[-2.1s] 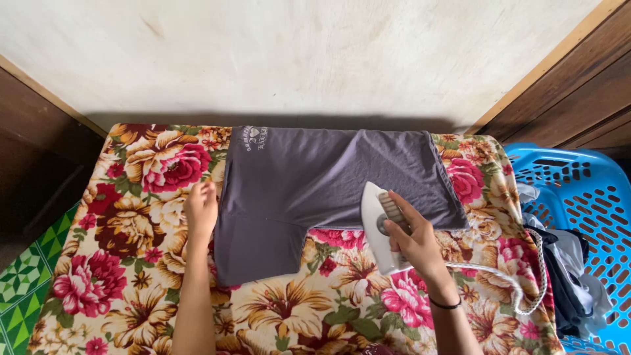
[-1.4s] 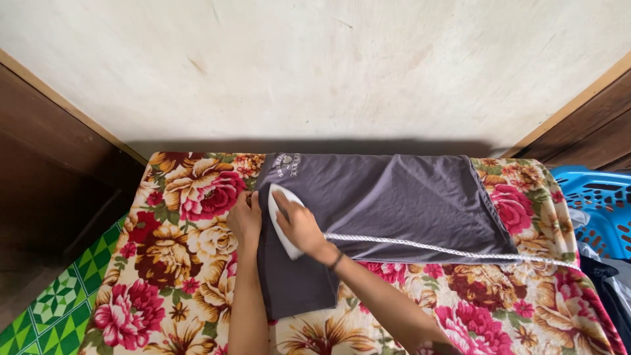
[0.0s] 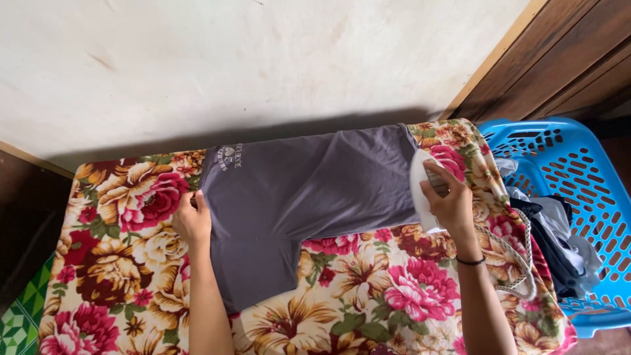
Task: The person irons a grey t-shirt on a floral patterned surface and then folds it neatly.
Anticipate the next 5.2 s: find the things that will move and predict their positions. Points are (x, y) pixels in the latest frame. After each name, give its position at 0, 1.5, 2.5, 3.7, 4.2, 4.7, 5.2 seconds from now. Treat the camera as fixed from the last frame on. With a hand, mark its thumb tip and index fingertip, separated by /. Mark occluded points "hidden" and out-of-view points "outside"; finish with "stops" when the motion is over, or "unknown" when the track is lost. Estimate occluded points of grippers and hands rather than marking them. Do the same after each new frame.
white electric iron: (430, 190) (333, 220) (373, 205) (291, 212) (289, 203) (360, 169) (363, 212)
left hand: (199, 193)/(196, 197) (199, 238)/(203, 238) (208, 235)/(200, 249) (193, 199)/(196, 201) stops
right hand: (420, 184)/(423, 163) (332, 220)/(330, 218) (376, 212)/(367, 199) (294, 212)/(283, 199) (291, 203)/(282, 189) (359, 162)/(362, 149) (365, 214)/(362, 196)

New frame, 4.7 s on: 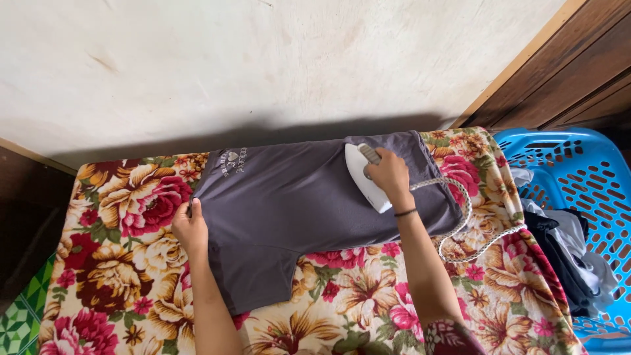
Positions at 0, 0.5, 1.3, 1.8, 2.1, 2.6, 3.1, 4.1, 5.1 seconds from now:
white electric iron: (369, 177) (371, 224) (415, 207) (414, 210) (418, 209) (450, 199) (450, 178) (466, 212) (519, 219)
grey t-shirt: (314, 205) (312, 203) (305, 200) (317, 198) (314, 200) (304, 195) (320, 189) (331, 202) (331, 202)
left hand: (195, 201)/(198, 205) (195, 200)/(197, 204) (196, 201)/(194, 203) (309, 160)/(314, 157) (397, 144)/(412, 142) (417, 121)/(420, 123) (428, 124)/(430, 119) (287, 187)/(281, 180) (280, 186)/(277, 182)
right hand: (368, 170)/(372, 155) (372, 227)/(370, 207) (414, 209)/(409, 189) (416, 202)/(407, 188) (416, 207)/(407, 200) (448, 198)/(436, 187) (445, 165)/(450, 151) (464, 197)/(460, 184) (506, 209)/(516, 196)

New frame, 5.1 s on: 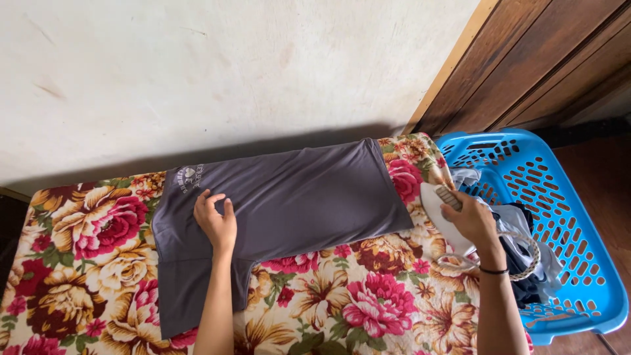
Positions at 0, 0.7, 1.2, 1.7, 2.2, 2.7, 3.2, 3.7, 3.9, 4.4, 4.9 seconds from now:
white electric iron: (448, 216) (425, 168) (420, 169) stops
grey t-shirt: (281, 212) (281, 212) (279, 213) (250, 95) (276, 253) (279, 256) (279, 239) (276, 223) (279, 232) (280, 241) (280, 250)
left hand: (228, 201)/(224, 197) (180, 259)/(148, 259) (192, 254)/(195, 265) (34, 70)/(76, 61) outside (136, 235)/(134, 235) (185, 167)/(169, 176) (165, 147)/(162, 149) (172, 152)/(160, 157) (149, 207)/(137, 206) (151, 232)/(124, 226)
right hand: (438, 208)/(448, 195) (426, 186)/(434, 182) (387, 217)/(396, 226) (428, 56)/(419, 50) (426, 292)/(410, 287) (374, 214)/(369, 216) (343, 149)/(354, 147) (358, 134)/(365, 136) (355, 137)/(367, 141) (379, 181)/(387, 188) (388, 199)/(400, 208)

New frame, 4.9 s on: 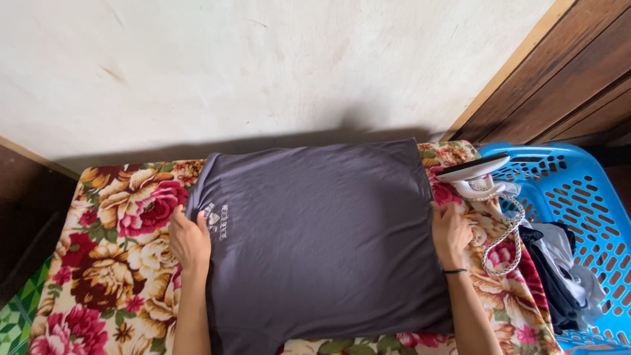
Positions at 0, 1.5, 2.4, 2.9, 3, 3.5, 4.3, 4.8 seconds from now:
white electric iron: (474, 177) (250, 263) (241, 251) (261, 256) (265, 231) (289, 286) (330, 263) (342, 240)
grey t-shirt: (320, 245) (318, 246) (320, 248) (319, 249) (319, 249) (318, 244) (307, 241) (307, 241)
left hand: (201, 215)/(178, 207) (184, 252)/(179, 261) (178, 244)/(178, 250) (178, 245)/(175, 249) (177, 245)/(175, 250) (181, 244)/(175, 247) (271, 236)/(256, 220) (272, 234)/(258, 219)
right hand: (433, 205)/(444, 216) (244, 264)/(232, 245) (228, 256)/(213, 241) (258, 252)/(246, 240) (259, 223)/(250, 209) (296, 295)/(273, 281) (335, 271)/(316, 250) (341, 239)/(330, 214)

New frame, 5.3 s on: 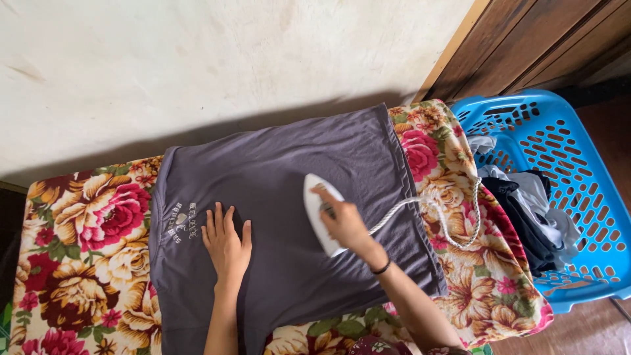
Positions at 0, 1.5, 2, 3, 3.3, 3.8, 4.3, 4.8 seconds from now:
white electric iron: (327, 213) (423, 205) (402, 186) (387, 196) (374, 170) (366, 125) (358, 206) (345, 132)
grey t-shirt: (286, 225) (286, 225) (286, 225) (266, 216) (262, 215) (280, 219) (277, 218) (273, 218)
left hand: (249, 223)/(233, 209) (249, 223)/(232, 209) (249, 226)/(231, 212) (358, 114)/(345, 108) (359, 109)/(357, 111) (323, 120)/(315, 124) (314, 117)/(310, 122) (316, 111)/(311, 119)
right hand: (321, 216)/(311, 191) (419, 203)/(414, 176) (396, 179)/(409, 150) (383, 193)/(386, 164) (372, 166)/(371, 140) (363, 115)/(361, 89) (352, 206)/(348, 178) (340, 124)/(335, 99)

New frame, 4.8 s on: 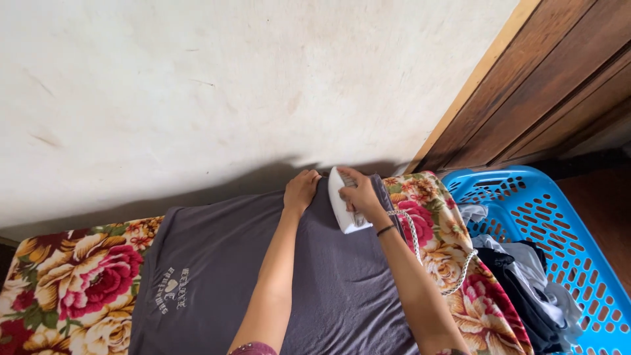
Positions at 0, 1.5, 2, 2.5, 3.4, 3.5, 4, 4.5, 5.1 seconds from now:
white electric iron: (348, 200) (301, 255) (319, 337) (288, 230) (252, 230) (239, 232) (201, 255) (201, 303) (220, 236)
grey t-shirt: (271, 280) (287, 280) (290, 284) (295, 288) (303, 282) (301, 283) (299, 288) (300, 285) (295, 290)
left hand: (320, 176)/(315, 182) (282, 189)/(283, 189) (261, 197)/(252, 203) (252, 192)/(247, 193) (168, 218)/(169, 224) (166, 217)/(170, 221) (164, 218)/(161, 219) stops
right hand: (343, 193)/(339, 169) (300, 257)/(286, 248) (322, 347)/(306, 319) (283, 228)/(283, 224) (241, 225)/(239, 216) (227, 227)/(225, 217) (196, 260)/(185, 255) (200, 310)/(197, 304) (208, 236)/(211, 219)

